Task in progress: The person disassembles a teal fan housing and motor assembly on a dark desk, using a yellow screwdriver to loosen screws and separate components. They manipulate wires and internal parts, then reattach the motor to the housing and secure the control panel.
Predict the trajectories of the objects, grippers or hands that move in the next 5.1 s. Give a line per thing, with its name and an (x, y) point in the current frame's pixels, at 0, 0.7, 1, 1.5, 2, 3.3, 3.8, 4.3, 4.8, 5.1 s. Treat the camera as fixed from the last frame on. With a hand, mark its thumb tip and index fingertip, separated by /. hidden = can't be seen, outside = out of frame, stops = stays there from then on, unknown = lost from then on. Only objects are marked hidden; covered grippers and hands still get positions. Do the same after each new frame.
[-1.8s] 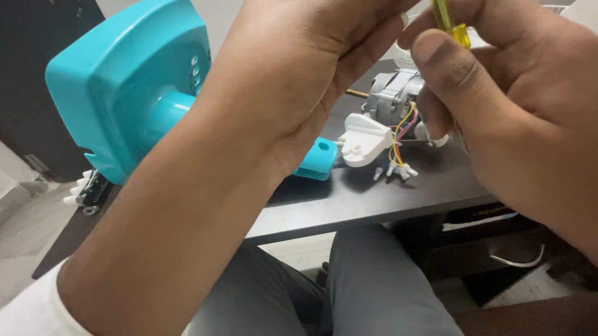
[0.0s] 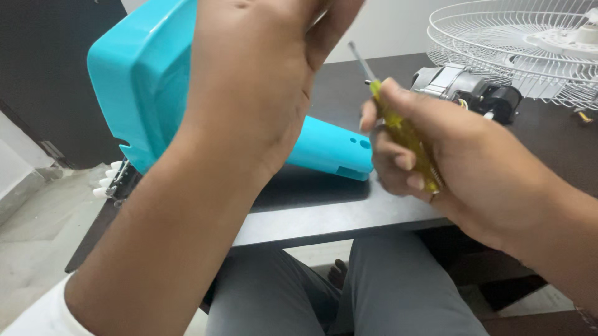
yellow screwdriver: (397, 126) (405, 136) (481, 134) (526, 58) (509, 56) (494, 97) (495, 101) (499, 92) (527, 78) (539, 123)
teal fan base housing: (163, 98) (163, 98) (163, 98) (163, 98) (209, 109) (226, 91) (251, 76) stops
fan motor assembly with white bracket: (458, 91) (458, 91) (458, 91) (458, 91) (441, 98) (436, 89) (458, 83) (478, 79) (481, 85) (483, 86)
left hand: outside outside outside outside (171, 65)/(164, 28) (349, 179)/(346, 123) (429, 143)/(411, 50) (428, 135)/(446, 55) (440, 90)/(434, 64) (453, 81)/(436, 82)
right hand: (391, 84)/(369, 133) (406, 88)/(371, 148) (482, 75)/(449, 121) (467, 108)/(504, 81) (469, 96)/(491, 79) (456, 124)/(479, 117) (461, 124)/(480, 117) (463, 114)/(477, 114) (488, 93)/(499, 103) (541, 94)/(509, 114)

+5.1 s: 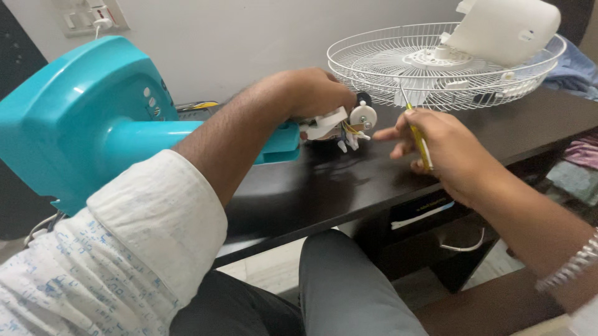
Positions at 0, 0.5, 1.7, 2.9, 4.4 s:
yellow screwdriver: (416, 135) (403, 146) (405, 142) (401, 133) (374, 82)
teal fan base housing: (107, 131) (107, 131) (107, 131) (107, 131) (140, 156)
left hand: (347, 107)/(340, 108) (352, 103)/(340, 110) (353, 106)/(339, 111) (349, 104)/(326, 99) (93, 137)/(26, 87)
right hand: (411, 112)/(395, 129) (397, 132)/(380, 141) (397, 127)/(376, 131) (389, 123)/(370, 134) (353, 103)/(370, 101)

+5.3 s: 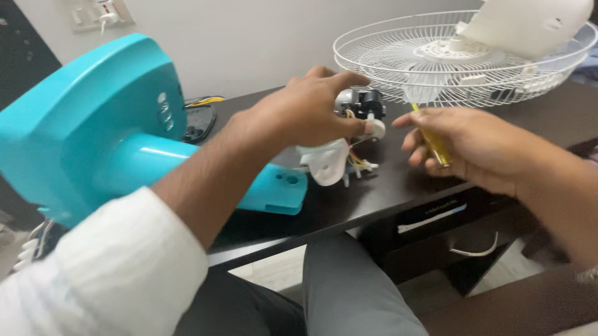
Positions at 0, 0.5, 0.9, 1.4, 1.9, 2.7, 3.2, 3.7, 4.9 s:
yellow screwdriver: (428, 135) (415, 147) (403, 142) (398, 138) (399, 138) (378, 130) (377, 131) (376, 132) hidden
fan motor assembly with white bracket: (350, 121) (333, 120) (328, 121) (325, 124) (327, 123) (325, 129) stops
left hand: (370, 135)/(360, 78) (369, 115)/(363, 82) (365, 110)/(354, 89) (362, 108)/(347, 90) (359, 112)/(341, 87) (353, 115)/(334, 88) (352, 116)/(332, 86) (352, 116)/(333, 86) (349, 116)/(327, 88)
right hand: (418, 119)/(397, 129) (408, 129)/(384, 151) (400, 126)/(374, 148) (399, 127)/(369, 143) (396, 127)/(374, 138) (386, 126)/(375, 142) (378, 134)/(375, 145) (382, 132)/(384, 144) (372, 128)/(375, 134)

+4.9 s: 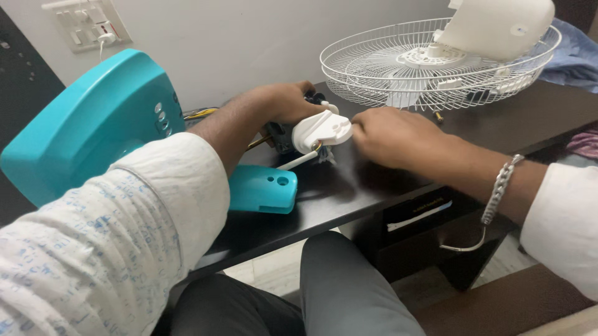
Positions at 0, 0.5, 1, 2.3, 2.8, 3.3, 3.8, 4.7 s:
left hand: (330, 114)/(309, 88) (324, 123)/(310, 89) (327, 124)/(311, 90) (331, 117)/(309, 90) (331, 118)/(308, 91) (329, 120)/(307, 89) (329, 121)/(306, 90) (332, 129)/(338, 92)
right hand: (352, 125)/(356, 131) (359, 129)/(354, 135) (365, 141)/(362, 134) (351, 135)/(360, 137) (350, 131)/(349, 142) (347, 134)/(347, 133) (348, 130)/(347, 147) (348, 152)/(355, 130)

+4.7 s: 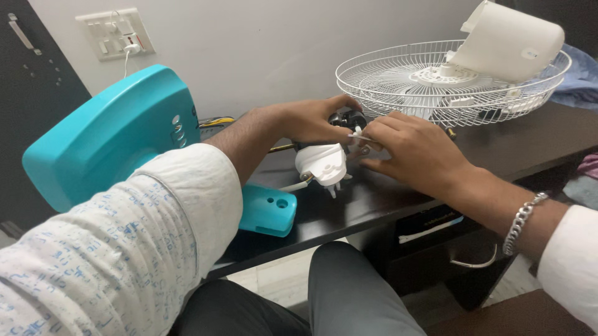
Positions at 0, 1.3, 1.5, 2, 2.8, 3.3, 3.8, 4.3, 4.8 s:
yellow screwdriver: (366, 140) (381, 123) (387, 123) (389, 125) (379, 116) (369, 99) (342, 107) (340, 90) (332, 93)
teal fan base housing: (121, 135) (121, 135) (121, 135) (121, 135) (166, 173) (220, 162) (228, 162) stops
fan motor assembly with white bracket: (329, 145) (333, 147) (335, 139) (330, 143) (349, 131) (339, 116) (323, 123) (328, 116) (315, 116)
push-button switch panel: hidden hidden hidden (38, 269) (38, 269) (38, 269) (38, 269) (38, 269) (124, 266)
white knotted power cord: hidden hidden hidden hidden hidden hidden (68, 254) (41, 245) (39, 204)
white cylindrical capacitor: hidden hidden hidden hidden hidden hidden (143, 205) (143, 205) (132, 240)
left hand: (347, 141)/(355, 105) (369, 114)/(350, 75) (345, 84)/(328, 23) (96, 129)/(35, 35) (141, 224)/(141, 167) (172, 227)/(180, 176) (77, 247)/(79, 232) (49, 250)/(73, 264) (45, 246)/(57, 197)
right hand: (363, 165)/(371, 143) (355, 171)/(371, 117) (362, 171)/(364, 115) (355, 155)/(361, 113) (356, 151)/(356, 117) (356, 131)/(353, 102) (329, 140)/(340, 103) (329, 139)/(356, 108) (333, 129)/(337, 96)

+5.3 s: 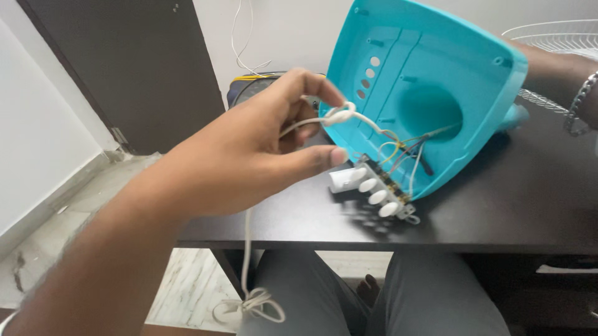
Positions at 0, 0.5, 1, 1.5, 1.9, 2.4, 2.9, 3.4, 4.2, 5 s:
yellow screwdriver: (488, 59) (520, 53) (567, 35) outside outside outside outside outside outside (558, 148)
teal fan base housing: (420, 98) (420, 98) (428, 101) (464, 100) (470, 98) (455, 89) (466, 80) (461, 86) (462, 87) (479, 73)
push-button switch panel: (383, 191) (392, 191) (446, 219) (446, 219) (446, 219) (446, 219) (446, 219) (446, 219) (446, 219) (532, 183)
white knotted power cord: (338, 114) (345, 119) (333, 117) (488, 231) stops
white cylindrical capacitor: (344, 180) (346, 181) (372, 187) (372, 187) (372, 187) (372, 187) (372, 187) (372, 187) (372, 187) (443, 179)
left hand: (342, 162)/(339, 108) (344, 143)/(352, 135) (344, 148)/(327, 58) (333, 74)/(338, 57) (380, 84)/(396, 51) (412, 99)/(426, 61) (385, 92)/(397, 50) (344, 114)/(354, 45) (329, 115)/(340, 58) (453, 222)/(463, 167)
right hand: (431, 87)/(440, 68) (475, 12)/(477, 15) (521, 92)/(530, 53) outside (590, 87)/outside (558, 107)/outside (564, 74)/(584, 10) (552, 71)/(553, 38) (588, 69)/outside (503, 188)/(513, 153)

